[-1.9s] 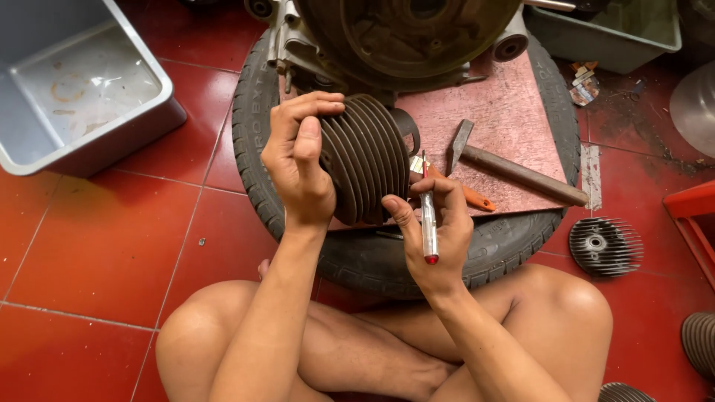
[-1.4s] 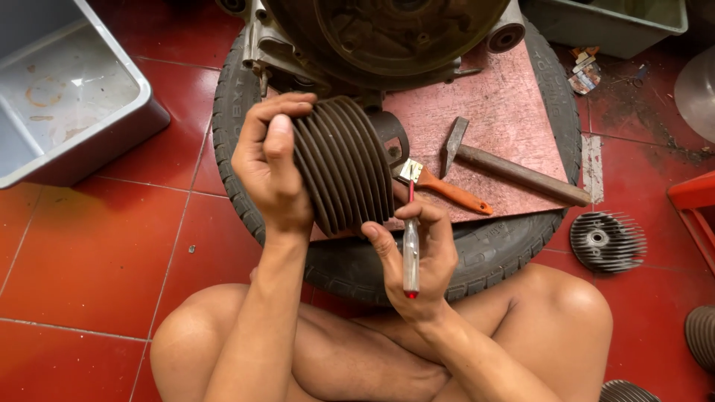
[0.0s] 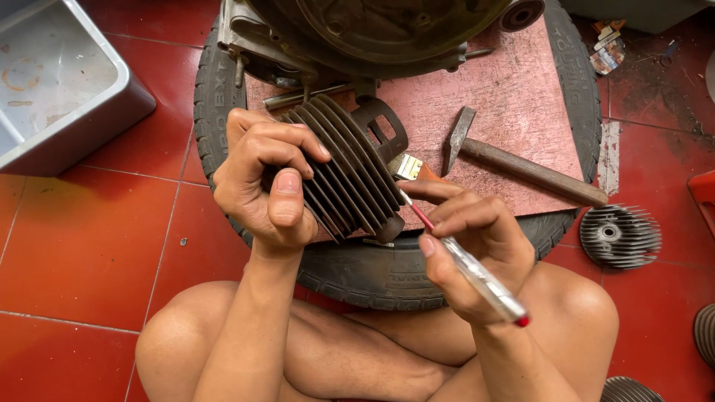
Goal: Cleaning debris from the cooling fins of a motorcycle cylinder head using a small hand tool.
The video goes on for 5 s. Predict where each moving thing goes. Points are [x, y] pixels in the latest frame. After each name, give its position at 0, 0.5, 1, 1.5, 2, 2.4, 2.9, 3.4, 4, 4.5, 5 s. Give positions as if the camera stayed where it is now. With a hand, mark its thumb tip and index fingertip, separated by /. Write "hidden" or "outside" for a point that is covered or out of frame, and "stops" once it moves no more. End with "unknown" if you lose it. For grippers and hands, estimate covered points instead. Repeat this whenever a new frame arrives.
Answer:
clear-handled screwdriver with red cap: [464, 259] [463, 264] [448, 269] [439, 268] [452, 249] [455, 251] [441, 238] [449, 249] [429, 246] [443, 223] [449, 239]
left hand: [299, 177]/[305, 178] [328, 172]/[353, 153] [330, 167]/[353, 148] [334, 169]/[355, 144] [328, 168]/[352, 148] [333, 161]/[355, 144] [335, 161]/[356, 143] [329, 160]/[356, 143] stops
right hand: [425, 252]/[445, 236] [423, 246]/[449, 243] [412, 240]/[441, 248] [410, 231]/[439, 245] [419, 229]/[450, 229] [421, 231]/[448, 227] [404, 217]/[428, 219] [416, 229]/[444, 229] [398, 223]/[425, 230] [407, 206]/[424, 201] [412, 229]/[437, 225]

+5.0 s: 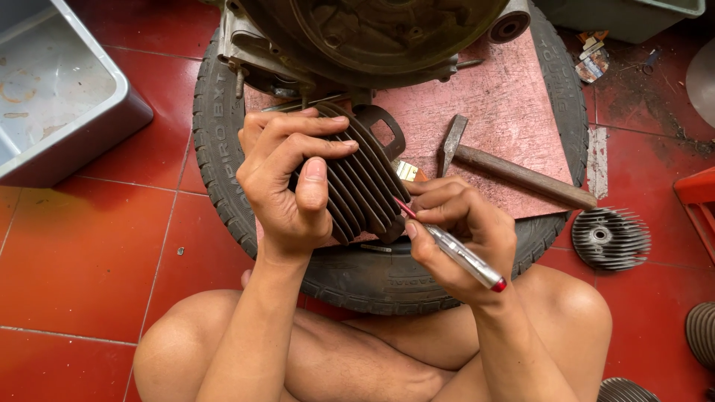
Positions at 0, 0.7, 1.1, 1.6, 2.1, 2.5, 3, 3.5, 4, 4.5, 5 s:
clear-handled screwdriver with red cap: [445, 241] [441, 286] [417, 280] [457, 276] [433, 274] [444, 257] [431, 276] [430, 268] [445, 270] [430, 275] [419, 265]
left hand: [324, 166]/[353, 153] [303, 178]/[339, 161] [314, 171]/[344, 156] [316, 169]/[348, 153] [331, 166]/[354, 151] [321, 168]/[350, 151] [325, 166]/[354, 153] [333, 171]/[353, 156] stops
right hand: [409, 232]/[432, 227] [405, 269]/[423, 267] [385, 252]/[406, 259] [418, 259]/[443, 256] [407, 242]/[426, 248] [405, 243]/[427, 239] [402, 244]/[425, 258] [398, 239]/[418, 245] [413, 240]/[437, 246] [403, 239]/[427, 254] [392, 226]/[413, 240]

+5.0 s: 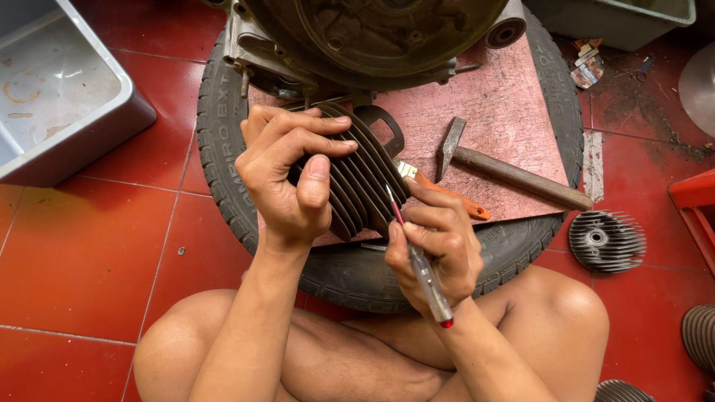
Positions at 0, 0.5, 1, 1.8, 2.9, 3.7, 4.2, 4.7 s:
clear-handled screwdriver with red cap: [417, 258] [429, 254] [410, 262] [432, 247] [431, 267] [434, 268] [423, 269] [417, 263]
right hand: [390, 221]/[411, 234] [397, 229]/[419, 236] [386, 229]/[410, 241] [399, 224]/[418, 226] [406, 241]/[430, 250] [413, 244]/[434, 249] [406, 238]/[430, 253] [398, 230]/[418, 245]

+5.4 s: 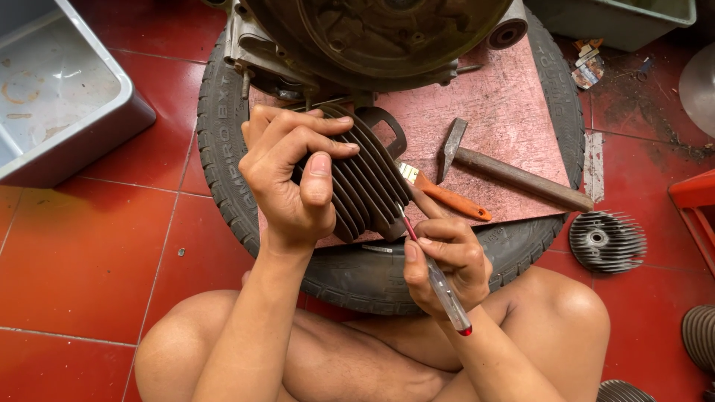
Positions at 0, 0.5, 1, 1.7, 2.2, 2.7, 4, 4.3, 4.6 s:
clear-handled screwdriver with red cap: [432, 270] [425, 274] [419, 272] [427, 272] [437, 270] [429, 274] [441, 270] [448, 286] [445, 287]
right hand: [410, 246]/[432, 253] [404, 244]/[428, 255] [399, 242]/[417, 255] [410, 241]/[433, 254] [419, 242]/[443, 253] [409, 248]/[433, 257] [419, 246]/[438, 247] [422, 264]/[441, 266] [418, 267]/[436, 267]

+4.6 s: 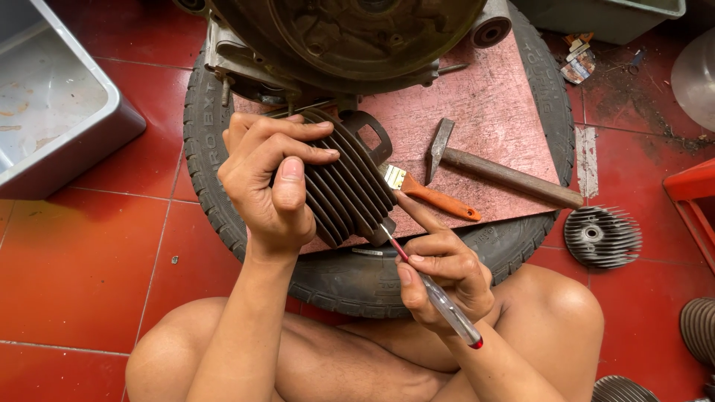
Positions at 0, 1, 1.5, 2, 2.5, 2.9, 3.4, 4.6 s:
clear-handled screwdriver with red cap: [430, 287] [410, 284] [422, 287] [403, 291] [402, 257] [416, 294] [414, 289] [405, 294]
left hand: [303, 167]/[332, 163] [311, 168]/[331, 159] [304, 167]/[334, 163] [309, 167]/[332, 160] [307, 166]/[334, 167] [306, 164]/[335, 165] [310, 169]/[337, 162] [176, 174]/[123, 122]
right hand: [403, 268]/[420, 267] [380, 247]/[401, 259] [394, 264]/[411, 266] [376, 255]/[395, 266] [365, 240]/[378, 238] [390, 271]/[405, 271] [385, 256]/[403, 269] [373, 262]/[397, 263]

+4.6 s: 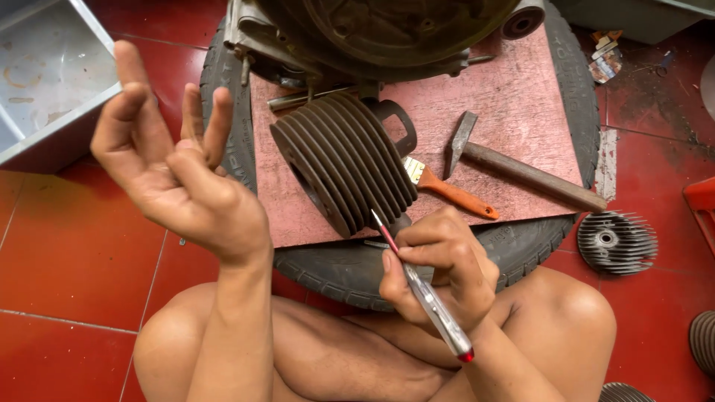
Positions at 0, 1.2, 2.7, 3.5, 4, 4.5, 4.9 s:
clear-handled screwdriver with red cap: [420, 287] [407, 282] [401, 288] [390, 283] [455, 275] [397, 264] [391, 267]
left hand: [189, 151]/[136, 92] [294, 144]/[312, 157] [293, 141]/[310, 157] [294, 140]/[316, 156] [293, 140]/[311, 154] [300, 138]/[318, 152] [299, 136]/[315, 155]
right hand: [387, 253]/[414, 256] [369, 242]/[388, 257] [368, 257]/[383, 266] [358, 240]/[374, 255] [411, 252]/[441, 255] [365, 226]/[389, 236] [365, 226]/[386, 242]

